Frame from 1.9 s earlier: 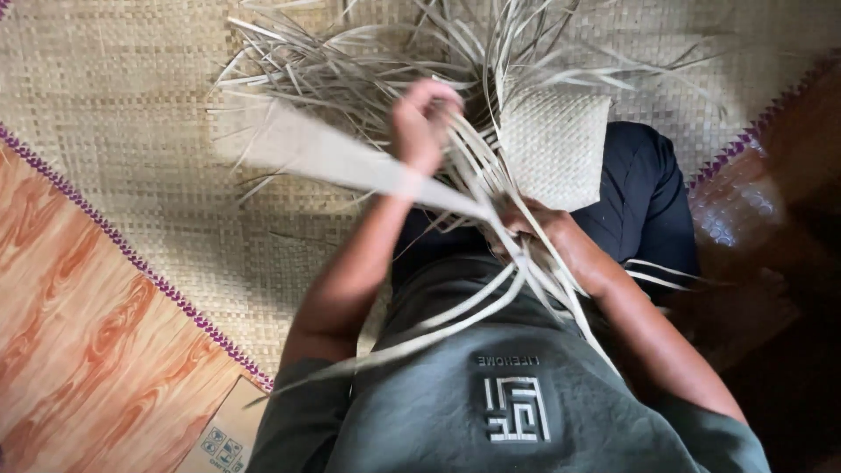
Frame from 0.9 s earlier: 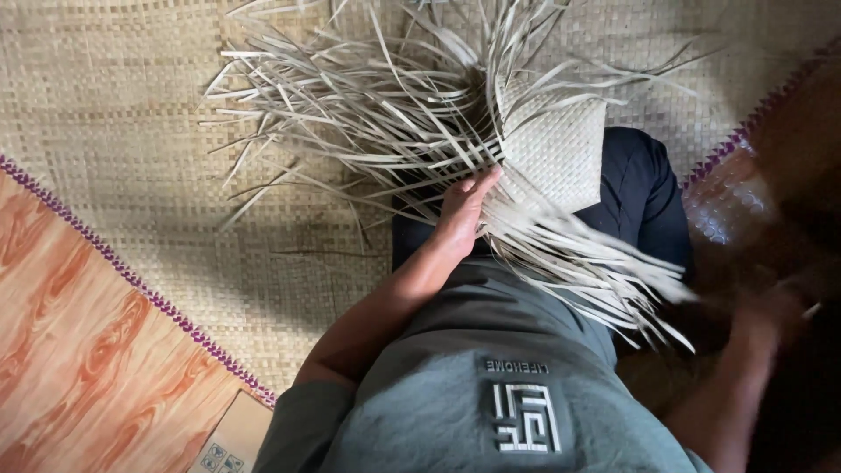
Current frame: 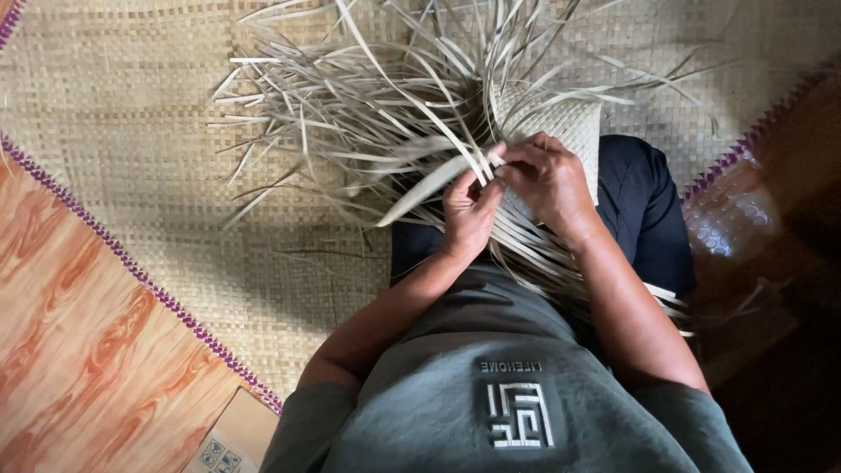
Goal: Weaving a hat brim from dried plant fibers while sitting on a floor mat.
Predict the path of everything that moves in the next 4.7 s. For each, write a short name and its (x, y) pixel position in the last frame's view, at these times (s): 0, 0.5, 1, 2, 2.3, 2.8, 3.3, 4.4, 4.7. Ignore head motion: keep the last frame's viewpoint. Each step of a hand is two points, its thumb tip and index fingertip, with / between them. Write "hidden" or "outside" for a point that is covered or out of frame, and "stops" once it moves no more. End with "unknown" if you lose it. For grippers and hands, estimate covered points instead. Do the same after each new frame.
partly woven straw hat with loose fiber ends: (526, 131) (530, 152) (528, 149) (517, 145) (512, 148) (516, 133) (514, 131) (520, 131) (520, 136)
left hand: (501, 185)/(490, 159) (466, 148)/(463, 143) (470, 154)/(470, 135) (462, 181)/(450, 165) (469, 167)/(469, 173) (469, 191)/(472, 191) (471, 183)/(480, 177) (478, 169)/(478, 165) (475, 166)/(479, 170)
right hand: (498, 174)/(502, 160) (416, 215)/(415, 224) (453, 222)/(435, 219) (509, 201)/(520, 206) (542, 187)/(542, 172) (482, 167)/(475, 163) (474, 165)/(469, 153) (485, 152)/(480, 146) (496, 182)/(483, 181)

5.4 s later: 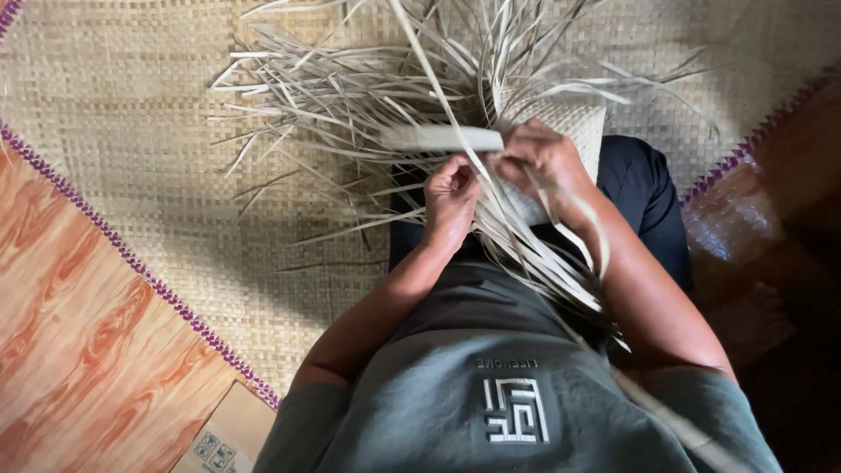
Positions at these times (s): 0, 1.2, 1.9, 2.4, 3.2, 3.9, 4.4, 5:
partly woven straw hat with loose fiber ends: (528, 131) (535, 133) (534, 156) (534, 137) (513, 128) (515, 140) (512, 141) (506, 135)
left hand: (488, 171)/(485, 168) (487, 161)/(490, 178) (459, 121)/(460, 116) (387, 88)/(393, 100) (499, 142)/(492, 135) (504, 137)/(491, 131) (453, 165)/(457, 146) (473, 145)/(471, 148)
right hand: (490, 167)/(486, 165) (514, 152)/(512, 153) (539, 285)/(532, 276) (758, 337)/(765, 343) (500, 136)/(488, 126) (403, 195)/(402, 198) (530, 149)/(531, 119) (519, 184)/(502, 128)

